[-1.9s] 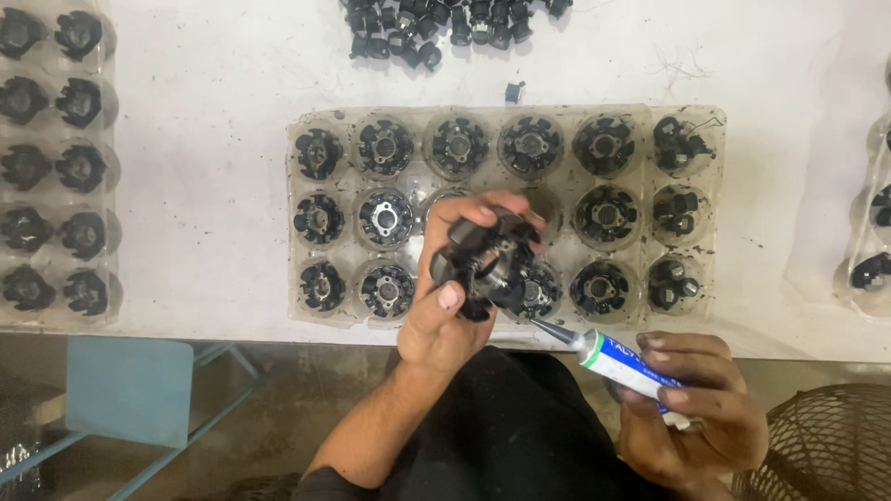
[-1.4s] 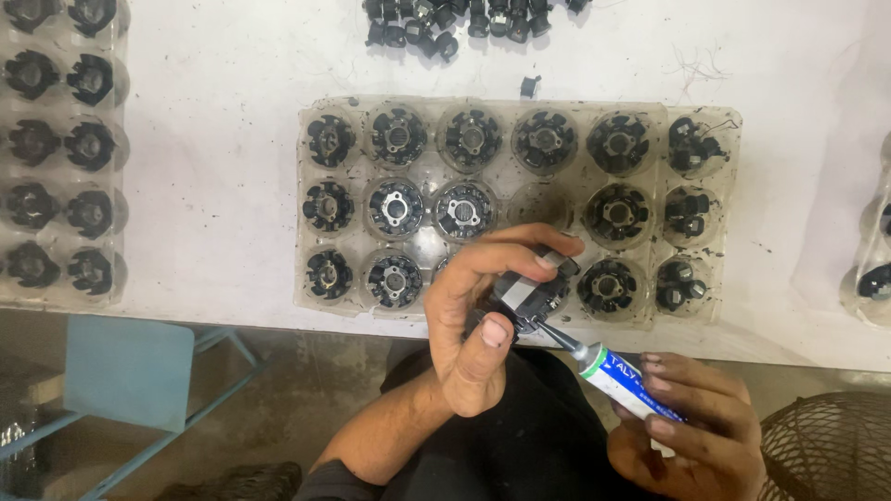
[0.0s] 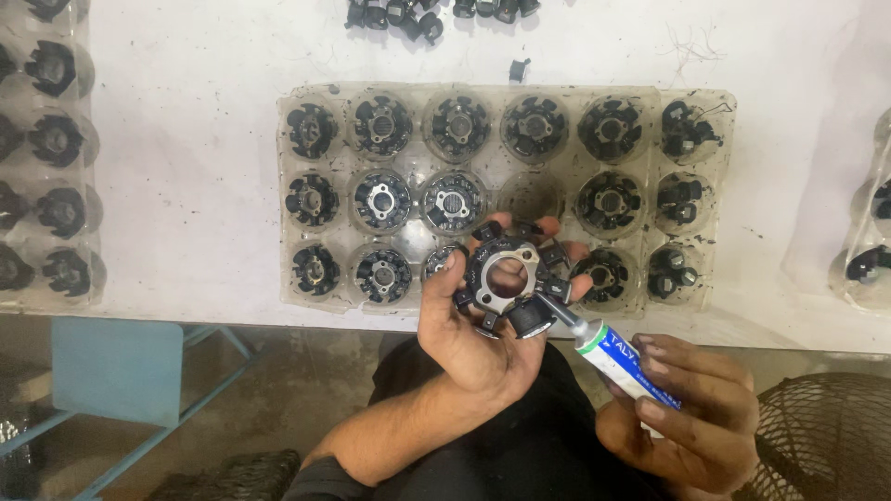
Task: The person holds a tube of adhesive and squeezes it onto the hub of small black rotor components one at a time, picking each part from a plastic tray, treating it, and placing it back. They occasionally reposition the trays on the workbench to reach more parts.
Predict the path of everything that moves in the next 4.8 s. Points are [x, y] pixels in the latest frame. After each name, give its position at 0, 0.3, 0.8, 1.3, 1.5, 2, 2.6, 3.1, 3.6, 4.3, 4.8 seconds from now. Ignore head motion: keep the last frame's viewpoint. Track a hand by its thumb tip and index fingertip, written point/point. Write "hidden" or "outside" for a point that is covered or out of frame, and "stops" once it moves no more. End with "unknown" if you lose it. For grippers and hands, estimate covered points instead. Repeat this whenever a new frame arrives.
blue and white adhesive tube: [620, 369] [622, 364] [658, 322] [732, 257] [742, 241] [702, 215] [665, 189] [684, 200] [675, 207] [664, 216] [661, 222]
black rotor with metal hub: [510, 278] [510, 274] [490, 219] [539, 198] [539, 197] [528, 205] stops
left hand: [450, 256]/[506, 221] [456, 247]/[509, 220] [442, 205]/[484, 184] [531, 181]/[528, 171] [533, 204]/[544, 175] [300, 183]/[274, 160] [279, 194]/[280, 181] [283, 208]/[284, 181] [280, 204]/[282, 183] [327, 195]/[314, 174] [355, 225]/[344, 207]
right hand: [608, 388]/[650, 399] [607, 387]/[644, 387] [671, 339]/[709, 339] [752, 280]/[750, 269] [747, 270]/[746, 248] [675, 213]/[692, 208] [641, 194]/[661, 191] [674, 187]/[698, 188] [649, 195]/[654, 186] [655, 217]/[670, 204] [656, 226]/[673, 210]

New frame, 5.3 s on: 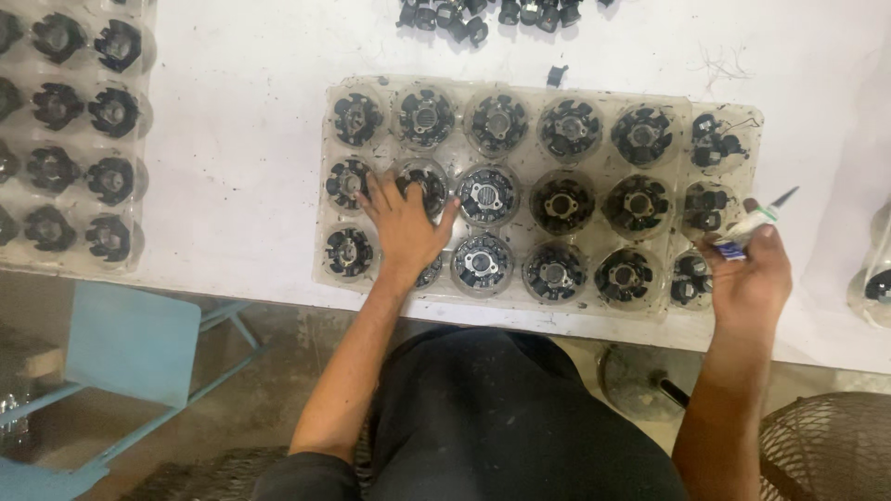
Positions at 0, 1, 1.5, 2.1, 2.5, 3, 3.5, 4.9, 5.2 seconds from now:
blue and white adhesive tube: [745, 230] [562, 315] [552, 343] [558, 337] [564, 335] [575, 329] [624, 218] hidden hidden
black rotor with metal hub: [420, 186] [414, 249] [421, 260] [431, 259] [433, 251] [452, 254] [389, 196] [417, 192] [417, 192]
left hand: [451, 204]/[417, 191] [368, 256]/[413, 209] [402, 295]/[437, 239] [399, 266]/[445, 223] [379, 240]/[413, 202] [392, 233]/[440, 200] [337, 190]/[373, 165] [323, 195]/[327, 173] [316, 180]/[321, 170]
right hand: [763, 231]/[748, 205] [565, 329]/[597, 329] [558, 361]/[579, 368] [557, 363]/[576, 363] [559, 363]/[585, 362] [564, 359]/[596, 362] [661, 231]/[646, 220] [686, 213]/[687, 213] [683, 226]/[686, 211]

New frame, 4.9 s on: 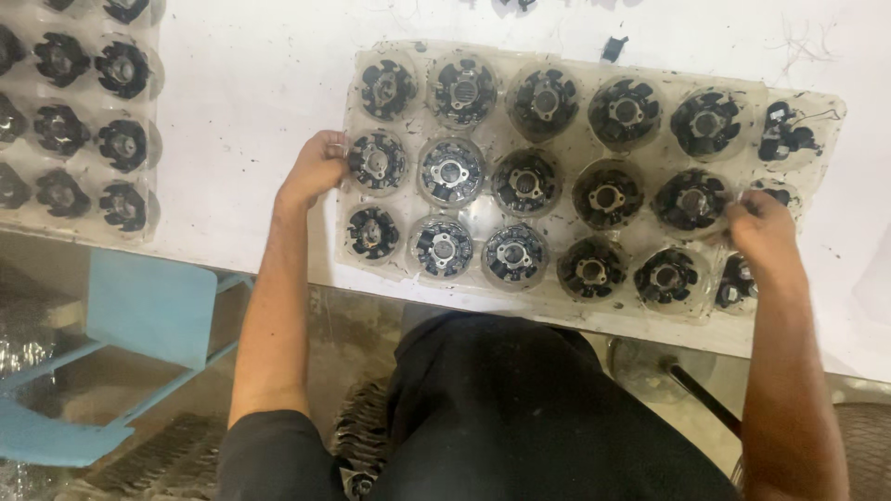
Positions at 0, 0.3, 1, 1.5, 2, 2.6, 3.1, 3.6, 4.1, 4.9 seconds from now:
clear plastic tray of rotors: [532, 184] [532, 184] [501, 248] [506, 424] outside outside outside [491, 460] [471, 427] [469, 431]
left hand: [344, 168]/[349, 145] [338, 153]/[342, 142] [331, 78]/[349, 45] [501, 246]/[536, 236] [583, 479]/[602, 489] outside outside [566, 493]/[565, 498] [542, 473]/[543, 481] outside
right hand: [732, 208]/[732, 206] [729, 223]/[732, 205] [655, 399]/[682, 387] outside outside outside outside [423, 459]/[404, 473] [395, 403]/[403, 398] [410, 433]/[412, 422]

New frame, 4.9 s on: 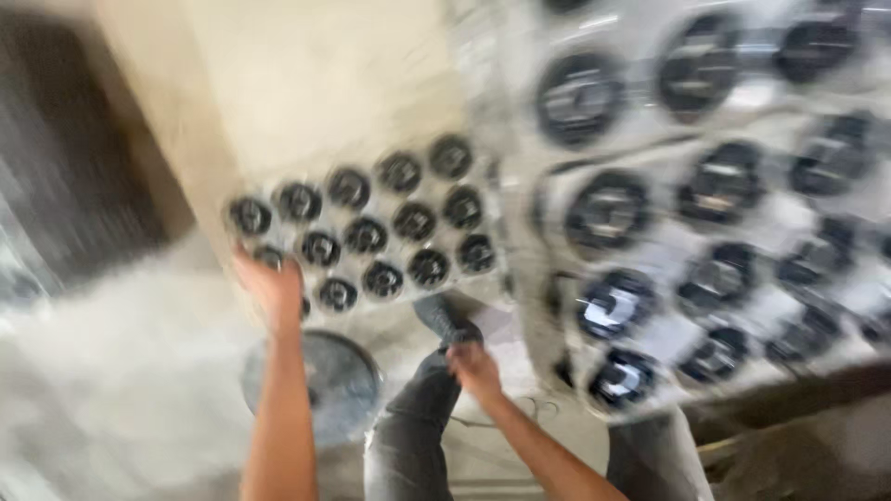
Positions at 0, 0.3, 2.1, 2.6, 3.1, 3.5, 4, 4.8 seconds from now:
left hand: [282, 247]/[230, 224] [443, 257]/[414, 215] outside outside outside outside outside outside
right hand: [442, 340]/[445, 341] outside/[612, 481] outside unknown

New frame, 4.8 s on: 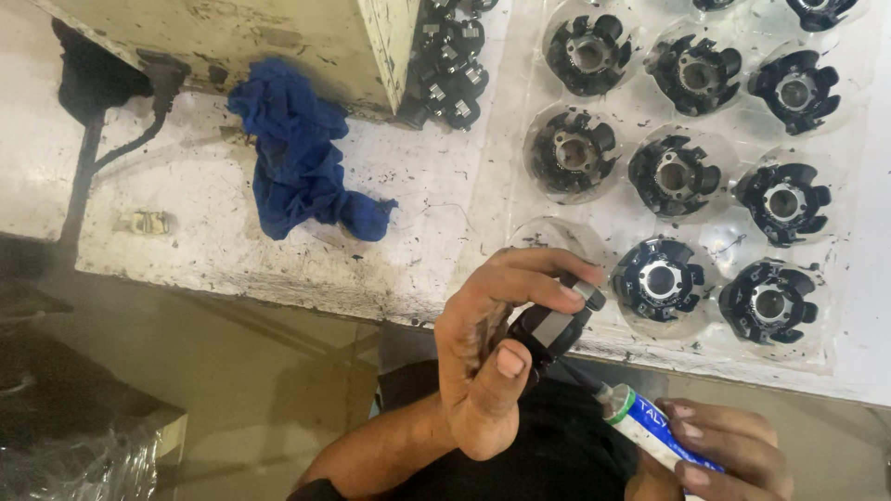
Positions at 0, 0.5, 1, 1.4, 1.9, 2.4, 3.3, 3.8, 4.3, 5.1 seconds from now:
blue and white adhesive tube: [649, 429] [639, 428] [646, 435] [675, 444] [653, 436] [763, 420] [718, 382] [653, 423] [640, 423] [651, 430]
black rotor with metal hub: [551, 326] [558, 330] [563, 325] [557, 326] [551, 326] [555, 267] stops
black rotor with metal hub: [572, 152] [572, 152] [572, 152] [572, 152] [572, 152] [572, 152] [598, 286] [633, 322] [639, 321] [596, 309]
left hand: [512, 346]/[559, 301] [522, 328]/[572, 297] [512, 310]/[565, 286] [484, 291]/[550, 259] [488, 284]/[554, 271] [542, 240]/[561, 223] [575, 341]/[562, 231] [573, 344]/[606, 304] [586, 323]/[617, 301] [513, 284]/[568, 259]
right hand: [640, 429]/[691, 446] [624, 447]/[655, 469] [623, 459]/[660, 471] [650, 470]/[699, 468] [622, 466]/[668, 470] [759, 421]/[809, 445] [717, 399]/[751, 403] [639, 436]/[689, 451] [626, 454]/[655, 464] [637, 447]/[674, 470]

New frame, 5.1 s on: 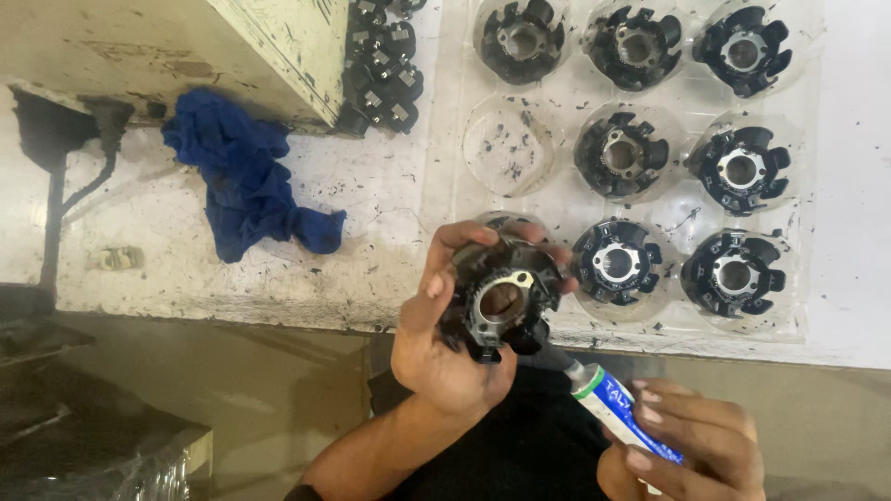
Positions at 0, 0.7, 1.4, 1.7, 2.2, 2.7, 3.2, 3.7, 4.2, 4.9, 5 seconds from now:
blue and white adhesive tube: [615, 411] [627, 421] [714, 393] [721, 380] [754, 384] [658, 321] [662, 352] [663, 367] [664, 369] [647, 387] [644, 389]
black rotor with metal hub: [500, 299] [513, 325] [506, 144] [509, 144] stops
black rotor with metal hub: [621, 153] [621, 153] [621, 153] [621, 153] [640, 249] [590, 234] [605, 263] [596, 267] [564, 262] [544, 292] [543, 291]
left hand: [437, 280]/[496, 249] [453, 285]/[514, 263] [489, 94]/[501, 93] [569, 150]/[580, 125] [635, 299]/[612, 234] [549, 233]/[589, 188] [561, 258]/[619, 229] [546, 247]/[610, 228] [490, 239]/[553, 194] [482, 262]/[541, 232] [482, 263]/[541, 233]
right hand: [604, 428]/[636, 449] [610, 434]/[646, 453] [720, 397]/[777, 428] [732, 395]/[765, 413] [760, 393]/[784, 415] [657, 326]/[698, 341] [671, 357]/[695, 379] [658, 379]/[690, 398] [658, 383]/[700, 403] [627, 398]/[668, 429] [629, 401]/[668, 430]

